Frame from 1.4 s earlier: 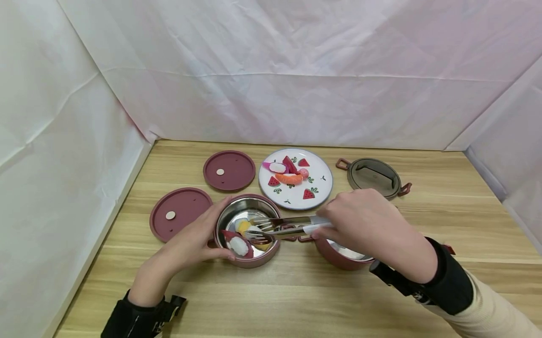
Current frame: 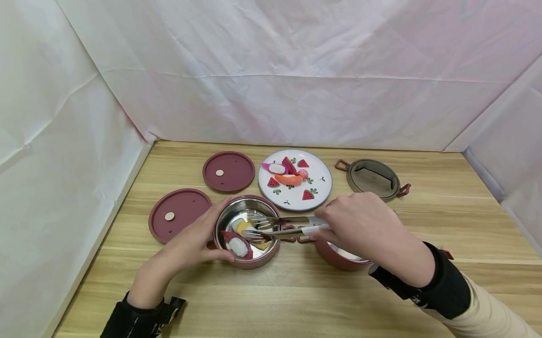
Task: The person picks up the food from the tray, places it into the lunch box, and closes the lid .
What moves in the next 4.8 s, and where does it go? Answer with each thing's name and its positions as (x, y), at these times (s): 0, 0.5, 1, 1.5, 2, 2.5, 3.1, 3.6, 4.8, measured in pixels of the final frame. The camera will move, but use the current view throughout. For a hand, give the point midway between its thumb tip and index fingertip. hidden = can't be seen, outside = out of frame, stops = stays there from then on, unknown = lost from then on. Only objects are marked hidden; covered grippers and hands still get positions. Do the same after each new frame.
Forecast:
metal tongs with white-grey handle: (298, 226) (301, 220) (314, 206) (331, 202) (347, 201) (355, 204) (355, 202) (359, 204) (360, 199)
left hand: (234, 227) (235, 228) (235, 228) (235, 228) (235, 228) (235, 227) (234, 227) (258, 220) (332, 228)
right hand: (322, 235) (324, 231) (340, 215) (359, 215) (374, 217) (380, 224) (380, 223) (385, 223) (387, 217)

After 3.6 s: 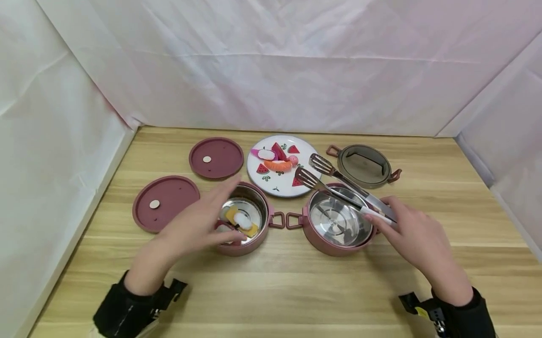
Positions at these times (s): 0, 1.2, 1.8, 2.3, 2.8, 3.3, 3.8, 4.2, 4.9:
metal tongs with white-grey handle: (349, 191) (350, 186) (344, 169) (338, 162) (335, 162) (335, 165) (335, 165) (336, 166) (344, 164)
left hand: (244, 208) (321, 216) (320, 215) unknown
right hand: (374, 210) (377, 204) (371, 183) (362, 173) (358, 173) (355, 177) (355, 176) (355, 176) (367, 177)

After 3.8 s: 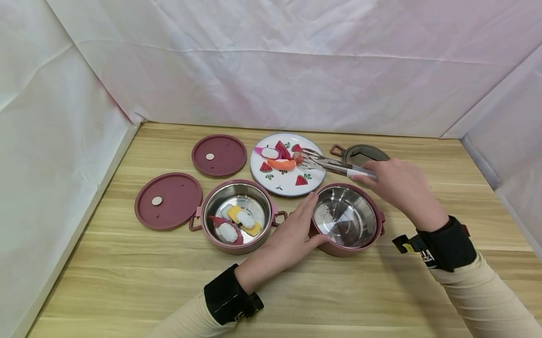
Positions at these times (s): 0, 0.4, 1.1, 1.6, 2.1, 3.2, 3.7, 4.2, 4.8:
metal tongs with white-grey handle: (340, 165) (341, 166) (350, 165) (371, 167) (395, 183) (384, 210) stops
small round pink toy food: (298, 158) (299, 157) (305, 153) (319, 151) (332, 167) (329, 201) (325, 204) stops
right hand: (360, 177) (360, 177) (373, 178) (396, 180) (429, 194) (416, 220) (411, 221) stops

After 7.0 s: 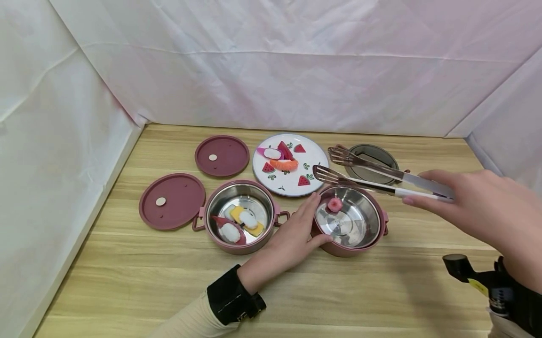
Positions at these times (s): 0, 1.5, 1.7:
metal tongs with white-grey handle: (385, 181) (335, 158) (330, 158)
right hand: (417, 189) (357, 164) (351, 162)

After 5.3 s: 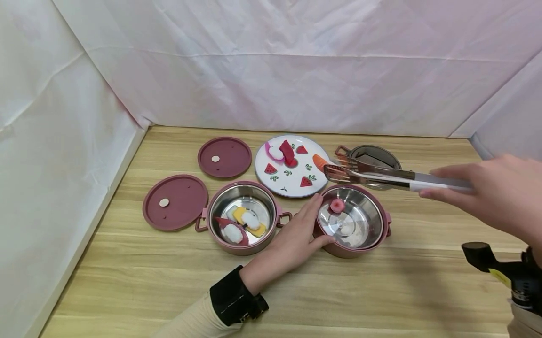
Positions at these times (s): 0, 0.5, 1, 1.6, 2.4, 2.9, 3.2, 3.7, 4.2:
metal tongs with white-grey handle: (395, 178) (418, 205) (411, 219) (398, 224) (390, 227) (391, 226) (401, 223) (406, 211) (393, 187)
orange salmon toy sushi: (327, 167) (341, 189) (341, 207) (335, 216) (332, 218) (332, 219) stops
right hand: (433, 182) (452, 211) (451, 227) (432, 234) (426, 237) (425, 238) (439, 232) (441, 220) (424, 194)

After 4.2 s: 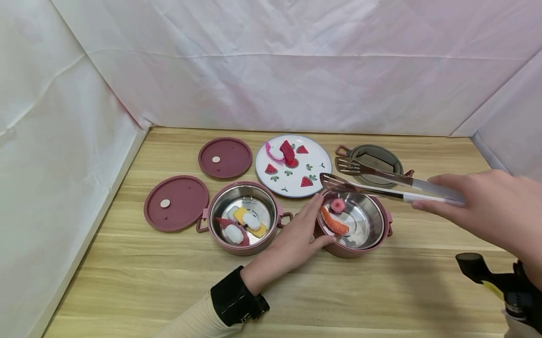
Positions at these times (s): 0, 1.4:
metal tongs with white-grey handle: (394, 187) (330, 147)
right hand: (425, 194) (352, 159)

